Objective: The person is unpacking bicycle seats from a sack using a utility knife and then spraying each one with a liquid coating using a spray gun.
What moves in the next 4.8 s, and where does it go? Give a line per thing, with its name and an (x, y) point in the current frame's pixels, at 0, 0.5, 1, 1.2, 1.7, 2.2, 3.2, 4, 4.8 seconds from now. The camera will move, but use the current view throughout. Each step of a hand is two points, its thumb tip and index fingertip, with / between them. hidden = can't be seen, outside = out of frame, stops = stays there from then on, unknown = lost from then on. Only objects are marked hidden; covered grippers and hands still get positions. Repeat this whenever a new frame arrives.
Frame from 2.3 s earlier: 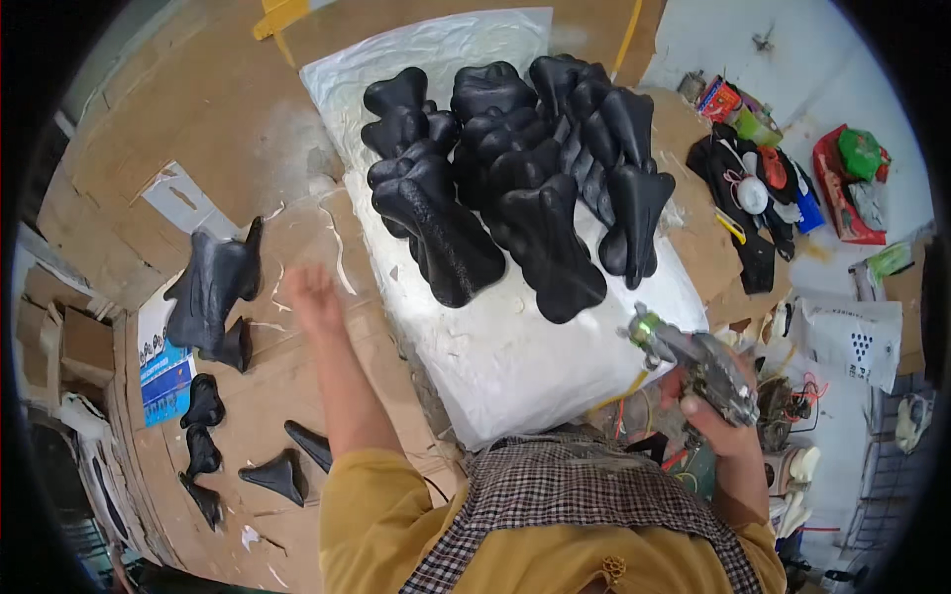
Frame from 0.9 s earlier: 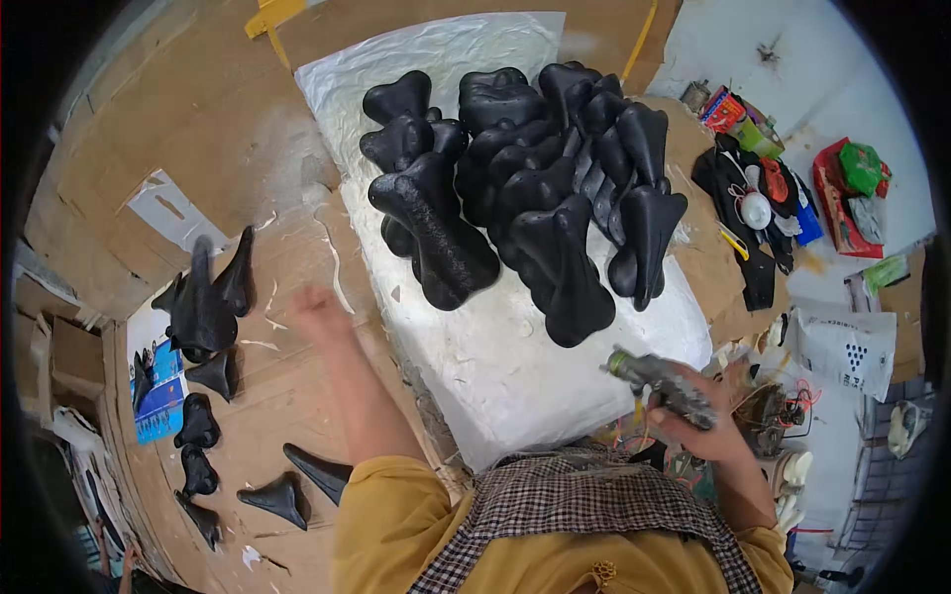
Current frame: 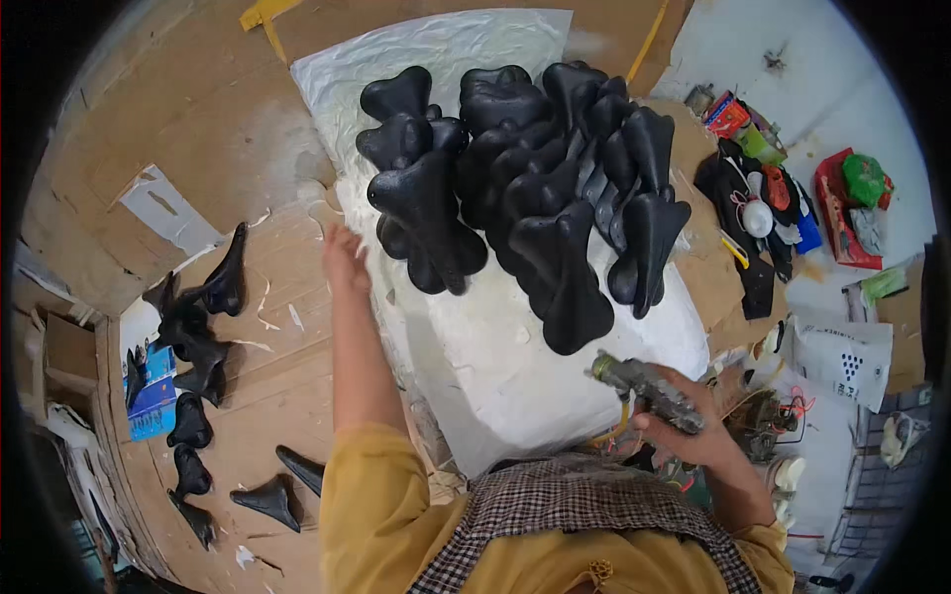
spray gun with green collar: (651, 391) (705, 340) (649, 344) (596, 363) (594, 359) (612, 351) (608, 333) (611, 329) (668, 297)
black bicycle seat: (419, 208) (308, 262) (202, 366) (202, 366) hidden hidden hidden hidden hidden
black bicycle seat: hidden (438, 238) (447, 242) (435, 269) (213, 341) (233, 342) stops
black bicycle seat: hidden hidden hidden hidden (408, 233) (419, 250) (191, 304) hidden hidden
black bicycle seat: hidden hidden hidden hidden hidden hidden (346, 275) (388, 275) hidden
left hand: (344, 238)/(330, 228) (285, 277)/(274, 249) (439, 231)/(435, 216) (427, 263)/(419, 247) (282, 307)/(286, 302) (400, 261)/(397, 251) (294, 295)/(283, 280) (357, 285)/(360, 273) (378, 209)/(384, 201)
right hand: (644, 418)/(644, 366) (676, 377)/(679, 317) (633, 372)/(631, 334) (594, 390)/(587, 352) (592, 386)/(587, 345) (610, 378)/(602, 334) (604, 365)/(599, 318) (601, 375)/(593, 305) (647, 339)/(647, 278)

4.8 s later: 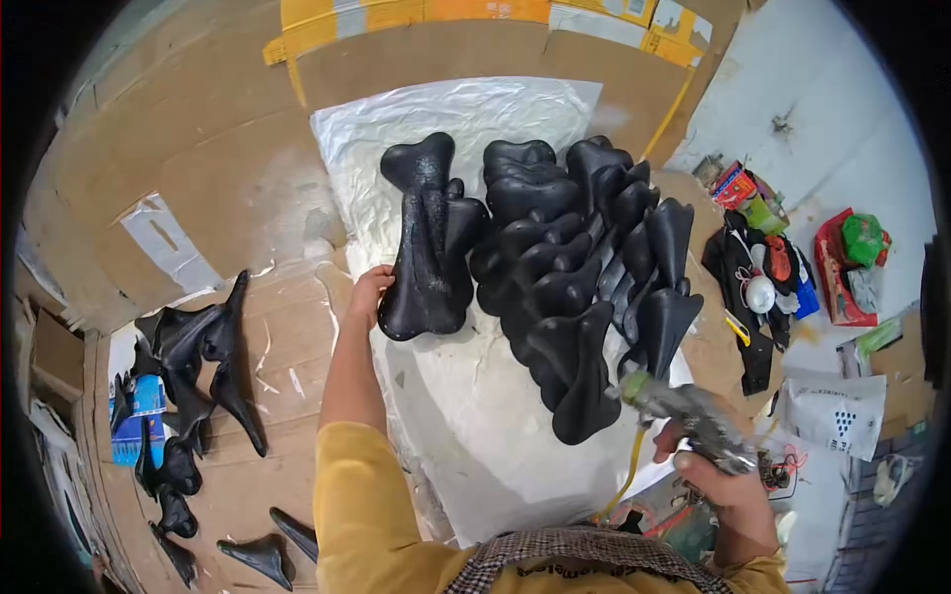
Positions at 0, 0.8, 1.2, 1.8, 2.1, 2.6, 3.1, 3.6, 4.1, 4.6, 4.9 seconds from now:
spray gun with green collar: (694, 420) (693, 392) (660, 415) (696, 388) (654, 415) (652, 400) (659, 406) (684, 352) (697, 352) (693, 426) (728, 516)
black bicycle seat: (419, 285) (258, 396) (279, 415) stops
black bicycle seat: hidden (437, 250) (437, 250) (446, 262) (375, 275) (373, 251) (451, 242) (329, 265) (431, 197) (208, 340) hidden
black bicycle seat: hidden (452, 277) (452, 277) (452, 277) (452, 277) (452, 277) (452, 277) (382, 278) (467, 216) hidden hidden
left hand: (394, 281)/(401, 273) (249, 414)/(257, 408) (350, 246)/(356, 247) (420, 259)/(428, 256) (343, 291)/(342, 271) (341, 258)/(348, 244) (415, 240)/(424, 234) (309, 292)/(306, 278) (399, 215)/(402, 207) (179, 371)/(187, 365) (292, 451)/(297, 446)
right hand: (672, 460)/(675, 399) (669, 429)/(677, 369) (643, 458)/(646, 402) (683, 426)/(685, 368) (651, 447)/(656, 388) (642, 437)/(646, 382) (648, 443)/(648, 391) (657, 385)/(670, 327) (678, 386)/(675, 348) (685, 466)/(692, 408) (715, 542)/(727, 497)

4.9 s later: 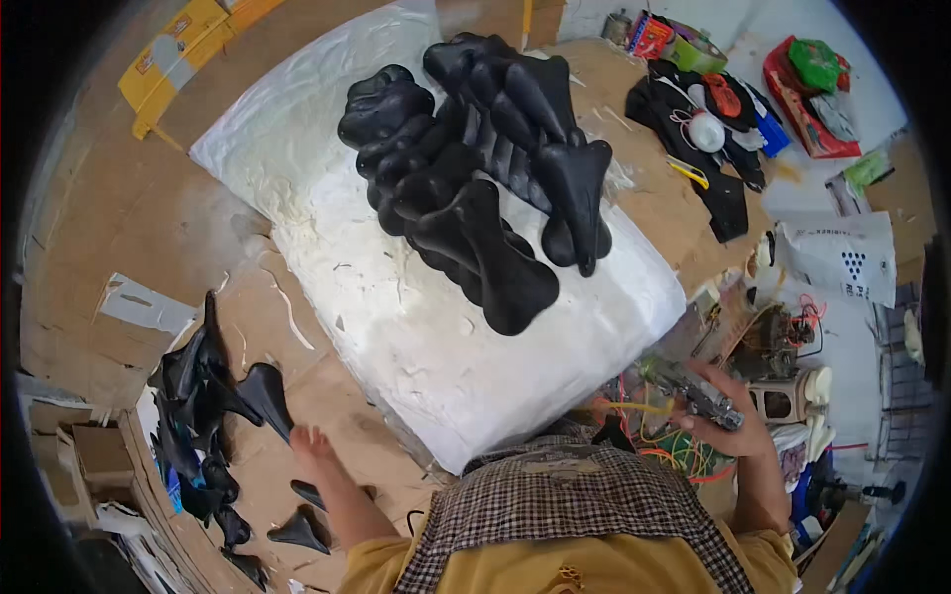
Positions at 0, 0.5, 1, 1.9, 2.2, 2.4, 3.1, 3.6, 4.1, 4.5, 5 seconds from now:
spray gun with green collar: (694, 391) (735, 428) (724, 382) (707, 408) (691, 387) (687, 387) (690, 397) (684, 369) (670, 369) (703, 349) (673, 369)
black bicycle seat: (505, 273) (509, 277) (467, 353) (447, 354) (459, 282) (455, 302) hidden hidden hidden hidden hidden
black bicycle seat: hidden hidden hidden hidden hidden hidden (481, 250) (334, 275) (437, 200) (218, 360) hidden
black bicycle seat: hidden hidden hidden hidden hidden hidden hidden (449, 202) (483, 247) hidden hidden
left hand: (287, 428)/(293, 423) (483, 289)/(475, 273) (427, 353)/(431, 329) (415, 314)/(425, 306) (416, 250)/(422, 232) (397, 279)/(401, 259) (460, 270)/(448, 249) (341, 310)/(325, 276) (409, 221)/(410, 198) (207, 380)/(208, 372) (449, 249)/(438, 237)
right hand: (685, 426)/(688, 366) (722, 455)/(733, 401) (708, 419)/(715, 362) (692, 433)/(701, 384) (681, 420)/(688, 369) (677, 421)/(682, 370) (681, 423)/(687, 373) (678, 398)/(681, 346) (663, 400)/(666, 350) (690, 386)/(694, 328) (667, 394)/(668, 348)

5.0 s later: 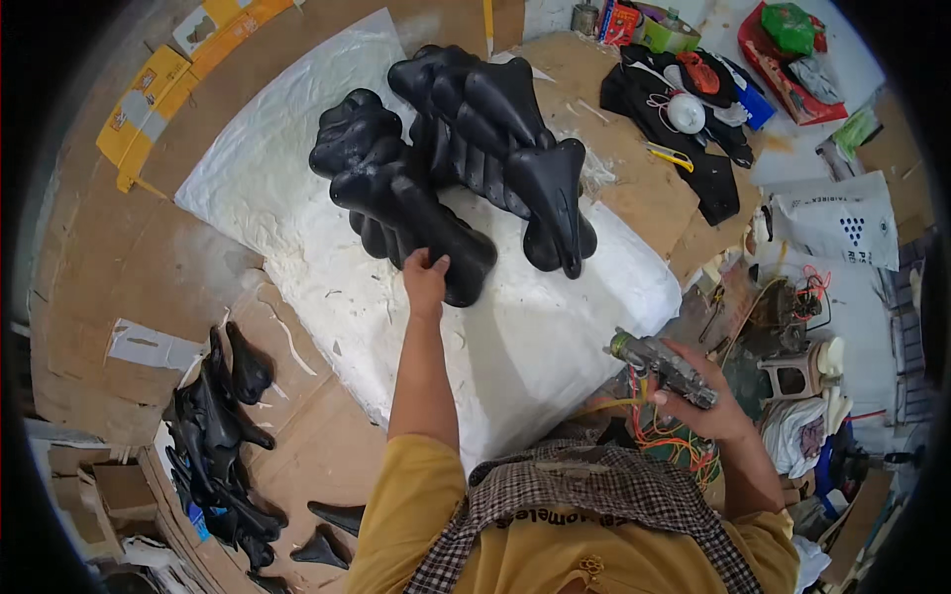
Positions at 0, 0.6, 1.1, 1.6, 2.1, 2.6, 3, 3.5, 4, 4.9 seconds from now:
spray gun with green collar: (664, 368) (673, 345) (666, 364) (707, 351) (701, 352) (662, 377) (653, 373) (649, 374) (663, 323) (628, 326)
black bicycle seat: (450, 249) (243, 312) (248, 374) stops
black bicycle seat: hidden (476, 181) (476, 186) (410, 231) (394, 262) (459, 220) (430, 228) hidden hidden hidden
black bicycle seat: hidden hidden hidden hidden hidden hidden hidden (397, 187) (307, 249) (150, 319)
left hand: (441, 260)/(429, 249) (237, 351)/(239, 332) (452, 162)/(442, 151) (357, 247)/(356, 233) (349, 284)/(342, 260) (446, 212)/(429, 196) (393, 241)/(377, 227) (320, 230)/(305, 224) (265, 270)/(254, 254) (183, 360)/(192, 340)
right hand: (659, 395)/(659, 347) (665, 381)/(668, 325) (659, 397)/(656, 346) (695, 397)/(693, 331) (686, 394)/(689, 331) (656, 410)/(659, 356) (643, 403)/(648, 353) (641, 410)/(641, 351) (644, 362)/(644, 298) (613, 362)/(613, 310)

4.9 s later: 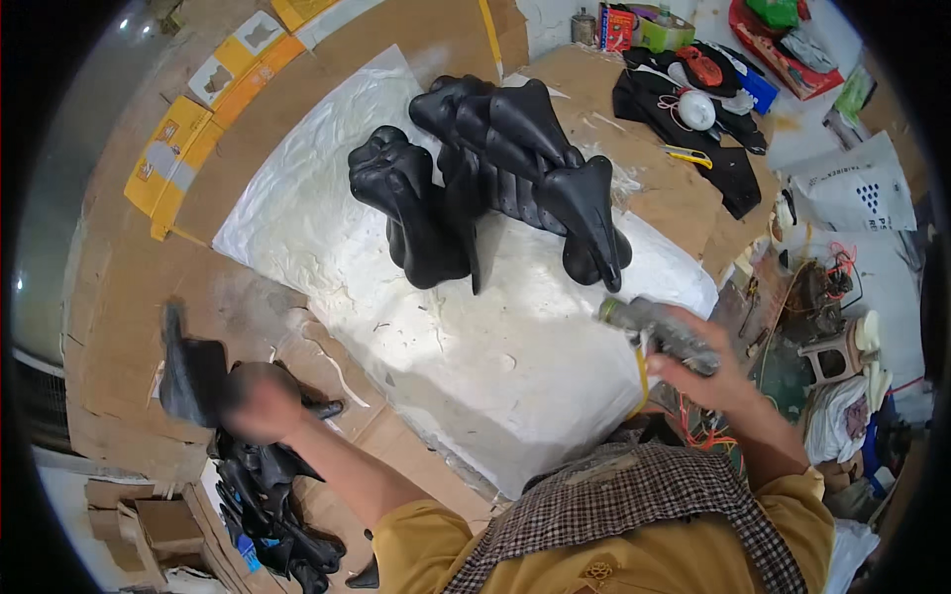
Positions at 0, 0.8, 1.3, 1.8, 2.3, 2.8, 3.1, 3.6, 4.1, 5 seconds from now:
spray gun with green collar: (663, 333) (682, 364) (655, 352) (647, 343) (634, 342) (643, 335) (647, 330) (640, 327) (651, 313) (617, 314)
black bicycle seat: hidden (435, 213) (378, 301) (400, 245) (391, 265) hidden hidden hidden hidden hidden
black bicycle seat: hidden hidden hidden hidden hidden (412, 236) (407, 242) (357, 274) (423, 230) (395, 214)
left hand: (231, 411)/(238, 392) (394, 229)/(389, 221) (351, 319)/(342, 307) (363, 257)/(363, 230) (358, 289)/(347, 269) (325, 294)/(327, 289) (376, 236)/(379, 233) (327, 296)/(319, 279) (408, 236)/(404, 221) (377, 226)/(370, 210)
right hand: (654, 368)/(647, 319) (679, 398)/(670, 350) (655, 386)/(647, 331) (648, 368)/(639, 321) (634, 371)/(627, 327) (644, 365)/(629, 315) (641, 364)/(632, 313) (643, 358)/(631, 305) (646, 350)/(639, 300) (614, 342)/(608, 301)

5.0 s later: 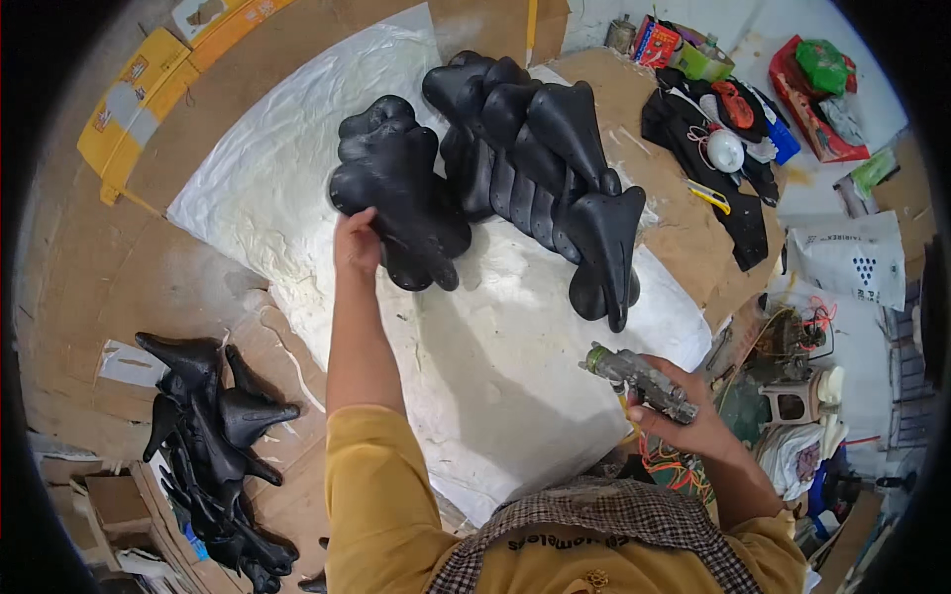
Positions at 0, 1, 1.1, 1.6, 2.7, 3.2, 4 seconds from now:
spray gun with green collar: (643, 382) (739, 451) (762, 462) (809, 444) (836, 379) (804, 440) (824, 450)
black bicycle seat: (608, 238) (608, 238) (608, 238) (608, 238) (513, 325) hidden hidden
left hand: (370, 213)/(364, 190) (323, 467)/(311, 467) (361, 386)/(340, 379) (537, 253)/(517, 234) (420, 361)/(406, 329) (516, 212)/(516, 199) (595, 236)/(584, 218)
right hand: (635, 412)/(635, 364) (727, 478)/(736, 433) (749, 485)/(765, 446) (803, 463)/(807, 428) (829, 404)/(824, 369) (797, 460)/(801, 431) (816, 463)/(825, 433)

